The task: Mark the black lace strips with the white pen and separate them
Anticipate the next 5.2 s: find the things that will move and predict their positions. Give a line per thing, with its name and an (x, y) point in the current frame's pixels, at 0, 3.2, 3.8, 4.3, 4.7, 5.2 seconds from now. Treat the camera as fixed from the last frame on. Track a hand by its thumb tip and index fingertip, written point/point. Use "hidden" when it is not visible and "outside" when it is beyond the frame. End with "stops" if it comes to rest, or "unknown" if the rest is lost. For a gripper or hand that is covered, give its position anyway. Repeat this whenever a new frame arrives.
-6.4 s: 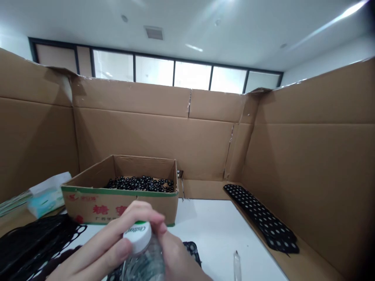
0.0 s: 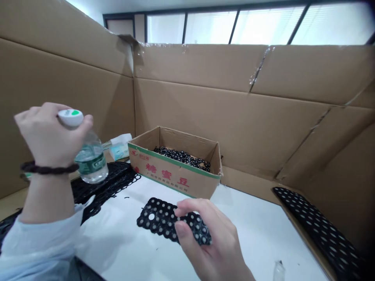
black dotted lace strip stack: (171, 221) (171, 221) (171, 221) (171, 221) (187, 225) (180, 226)
clear water bottle with green label: (89, 155) hidden hidden (71, 180) stops

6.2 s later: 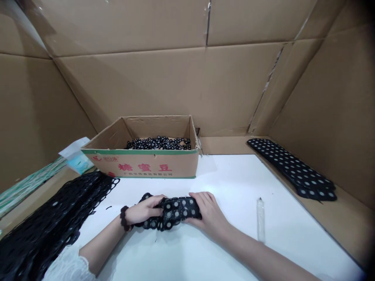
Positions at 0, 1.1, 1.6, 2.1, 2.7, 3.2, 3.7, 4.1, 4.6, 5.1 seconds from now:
black dotted lace strip stack: (176, 212) (179, 210) (180, 211) (169, 202) (169, 203) (163, 209) (168, 215) stops
white pen: (261, 219) (261, 219) hidden hidden (233, 197) (165, 192) (167, 194) (171, 198) stops
left hand: (165, 213)/(172, 208) (158, 203)/(169, 195) (161, 202)/(165, 199) (154, 197)/(162, 191) (155, 200)/(159, 194) (157, 204)/(161, 196) (157, 198)/(156, 201) (160, 203)/(158, 203) (159, 201)/(163, 197) (156, 202)/(161, 200)
right hand: (185, 220)/(188, 196) (211, 194)/(213, 186) (229, 191)/(233, 190) (243, 207)/(249, 204) (240, 209)/(232, 208) (167, 202)/(165, 194) (164, 211)/(166, 193) (168, 214)/(170, 196) (170, 209)/(171, 196) (170, 208)/(171, 197)

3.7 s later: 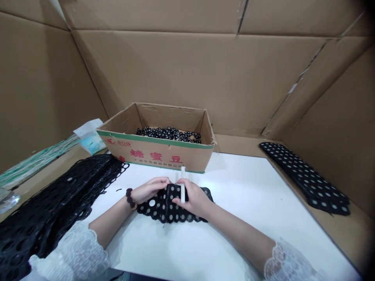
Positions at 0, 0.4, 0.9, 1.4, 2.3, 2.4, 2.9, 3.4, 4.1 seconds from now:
white pen: (183, 185) (186, 189) (189, 188) (187, 188) (190, 185) (191, 185) (189, 187) (190, 185) (192, 184)
left hand: (168, 188)/(167, 190) (171, 192)/(169, 192) (169, 191)/(173, 188) (166, 191)/(171, 190) (166, 201)/(177, 188) (165, 200)/(177, 188) (165, 202)/(175, 195) (167, 209)/(176, 192) (165, 202)/(176, 189)
right hand: (174, 201)/(177, 184) (177, 204)/(180, 188) (179, 200)/(181, 188) (179, 198)/(181, 189) (179, 193)/(184, 186) (179, 193)/(184, 186) (178, 196)/(183, 187) (178, 192)/(185, 185) (180, 190)/(186, 183)

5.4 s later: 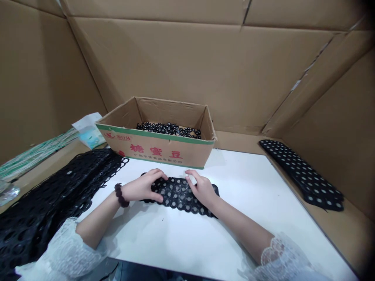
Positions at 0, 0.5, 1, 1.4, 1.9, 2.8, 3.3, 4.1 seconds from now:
white pen: (192, 179) (200, 171) (192, 181) (190, 184) (190, 187) (187, 188) (187, 190) (191, 185)
left hand: (162, 199)/(167, 180) (162, 193)/(166, 182) (158, 192)/(163, 186) (158, 188)/(163, 183) (162, 195)/(167, 191) (162, 195)/(165, 193) (160, 193)/(168, 191) (163, 195)/(173, 187)
right hand: (188, 179)/(185, 174) (198, 171)/(192, 168) (183, 179)/(185, 182) (180, 183)/(185, 186) (180, 186)/(186, 188) (175, 187)/(182, 191) (175, 188)/(181, 191) (183, 182)/(188, 183)

